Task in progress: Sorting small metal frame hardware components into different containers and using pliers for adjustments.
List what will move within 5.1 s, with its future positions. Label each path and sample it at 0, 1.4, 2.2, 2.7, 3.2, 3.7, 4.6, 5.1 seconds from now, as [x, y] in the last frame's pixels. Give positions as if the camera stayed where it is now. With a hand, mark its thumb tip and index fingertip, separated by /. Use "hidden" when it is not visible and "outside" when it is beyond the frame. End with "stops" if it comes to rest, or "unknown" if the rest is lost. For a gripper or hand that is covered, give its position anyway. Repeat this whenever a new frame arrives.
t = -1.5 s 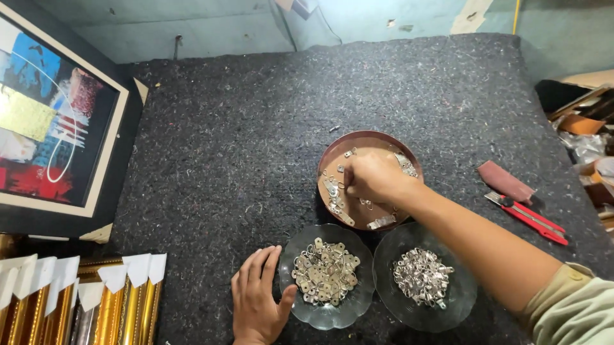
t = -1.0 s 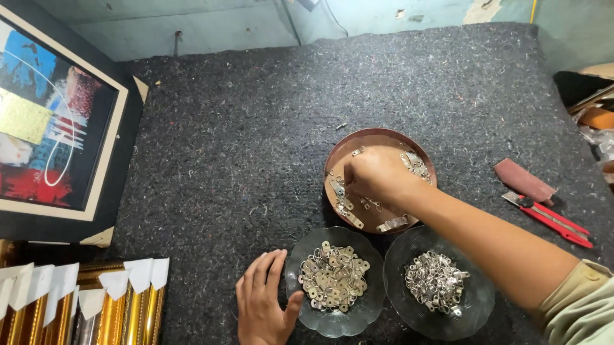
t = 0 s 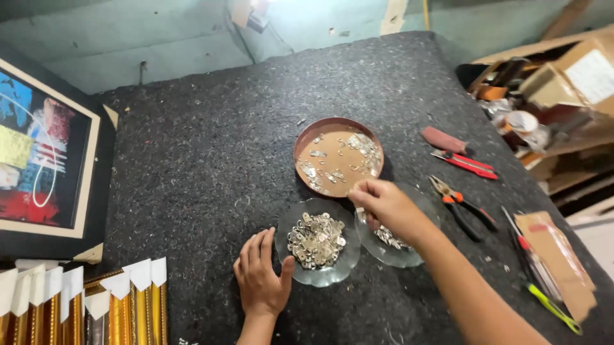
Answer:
small metal hanger plate: [359, 208] [467, 337] [519, 323] [536, 329] [541, 343] [543, 335] [556, 340] outside
left hand: [290, 255]/[273, 230] outside [535, 343]/outside outside outside outside/[542, 341] outside outside
right hand: [350, 195]/[362, 205] [477, 305]/[462, 303] [505, 310]/[498, 292] [556, 303]/[521, 321] [530, 316]/[540, 333] [544, 325]/[545, 332] [540, 306]/[527, 313] [552, 331]/[537, 340]

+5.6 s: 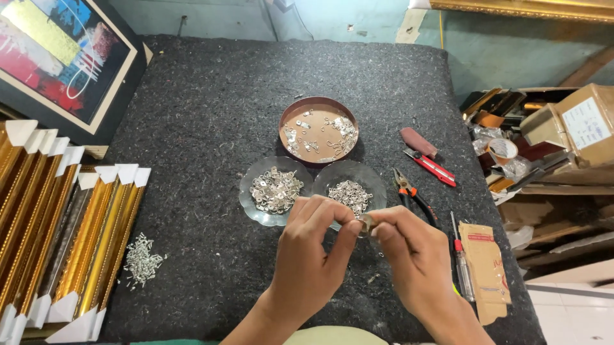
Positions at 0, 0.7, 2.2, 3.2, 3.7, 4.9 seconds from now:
small metal hanger plate: [366, 225] [366, 229] [356, 235] [359, 225] [359, 225] [346, 223]
left hand: [357, 222]/[350, 232] [362, 228]/[362, 230] [348, 233]/[349, 233] [353, 228]/[354, 229] [355, 226]/[355, 237] [351, 231]/[344, 239]
right hand: [382, 224]/[364, 226] [372, 236]/[369, 239] [366, 226]/[359, 232] [366, 228]/[363, 230] [369, 230]/[365, 229] [399, 221]/[413, 197]

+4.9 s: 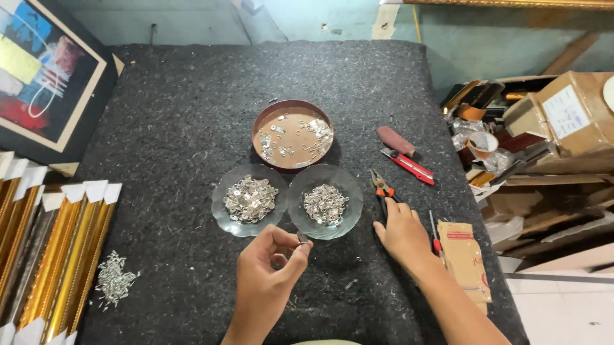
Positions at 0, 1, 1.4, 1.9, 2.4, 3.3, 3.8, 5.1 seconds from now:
orange and black pliers: [385, 193] [347, 276] [325, 280] [312, 285] [312, 273] [381, 194] stops
small metal hanger plate: [302, 238] [302, 233] [275, 245] [247, 245] [236, 250] hidden hidden hidden
left hand: [308, 246]/[300, 254] [291, 228]/[292, 228] [267, 233]/[264, 242] [243, 237]/[242, 239] [228, 248]/[228, 244] [225, 219]/[237, 209] [216, 218]/[193, 195] [193, 212]/[186, 190]
right hand: [375, 224]/[389, 199] [359, 277]/[333, 290] [329, 283]/[323, 316] [301, 290]/[310, 326] [311, 285]/[307, 299] [372, 225]/[385, 207] [362, 220]/[384, 210] [302, 206]/[306, 203]

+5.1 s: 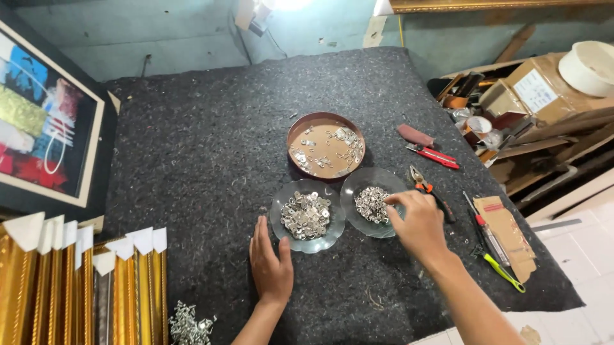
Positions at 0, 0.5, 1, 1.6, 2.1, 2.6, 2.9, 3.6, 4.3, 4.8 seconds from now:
small metal hanger plate: hidden hidden hidden hidden [339, 150] [340, 198] [353, 231] [357, 247] [419, 226] [448, 232]
left hand: [284, 238]/[264, 218] [274, 226]/[259, 212] [310, 150]/[311, 146] [339, 148]/[339, 147] [333, 151]/[334, 149] [329, 199]/[330, 193] [349, 235]/[346, 233] [334, 250]/[333, 249] [421, 233]/[423, 233] [451, 235]/[451, 238]
right hand: [388, 208]/[386, 205] [338, 172]/[335, 167] [345, 130]/[347, 132] [364, 141]/[360, 138] [352, 158]/[344, 149] [350, 203]/[348, 199] [363, 245]/[375, 244] [364, 259]/[363, 250] [423, 235]/[421, 233] [457, 231]/[443, 231]

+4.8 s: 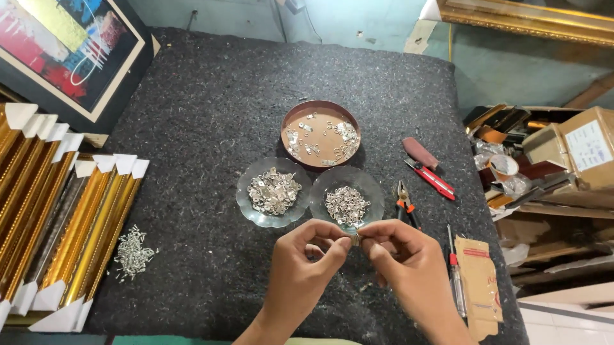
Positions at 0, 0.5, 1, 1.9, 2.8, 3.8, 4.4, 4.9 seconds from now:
small metal hanger plate: [355, 239] [354, 241] [337, 245] [340, 252] [336, 252] [329, 248] [329, 240] [330, 240]
left hand: [348, 240]/[350, 244] [351, 241]/[341, 254] [335, 245]/[333, 244] [342, 276]/[337, 246] [336, 265]/[332, 249] [331, 260]/[327, 260] [318, 232]/[326, 252] [325, 235]/[320, 252]
right hand: [370, 243]/[358, 240] [364, 246]/[361, 238] [351, 255]/[351, 239] [350, 256]/[351, 259] [349, 258]/[350, 262] [334, 255]/[334, 252] [333, 248]/[334, 239] [333, 249]/[334, 225]

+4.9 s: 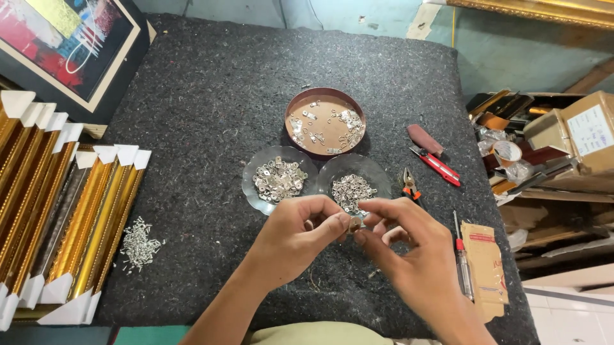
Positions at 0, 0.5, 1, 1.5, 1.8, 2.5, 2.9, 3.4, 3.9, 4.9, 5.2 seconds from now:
orange and black pliers: [411, 189] [411, 189] [411, 189] [411, 189] [411, 189] [411, 189] [411, 189] [411, 189] [411, 189] [411, 189] [421, 196]
small metal hanger plate: [355, 224] [356, 238] [359, 232] [371, 230] [368, 232] [378, 223] [384, 225] [392, 229] [394, 231] [364, 223] [364, 228]
left hand: [350, 219]/[344, 237] [358, 224]/[349, 243] [358, 220]/[356, 229] [366, 223]/[368, 232] [365, 216]/[361, 227] [370, 224]/[376, 220] [380, 230]/[383, 225] [389, 231]/[390, 232] [388, 233]/[395, 237] [360, 226]/[361, 227] [360, 231]/[361, 237]
right hand: [358, 234]/[358, 209] [365, 249]/[357, 244] [361, 236]/[365, 235] [361, 243]/[367, 242] [366, 241]/[373, 233] [386, 227]/[385, 229] [392, 235]/[395, 241] [399, 234]/[430, 237] [398, 239]/[437, 246] [435, 223]/[435, 215] [427, 219]/[428, 204]

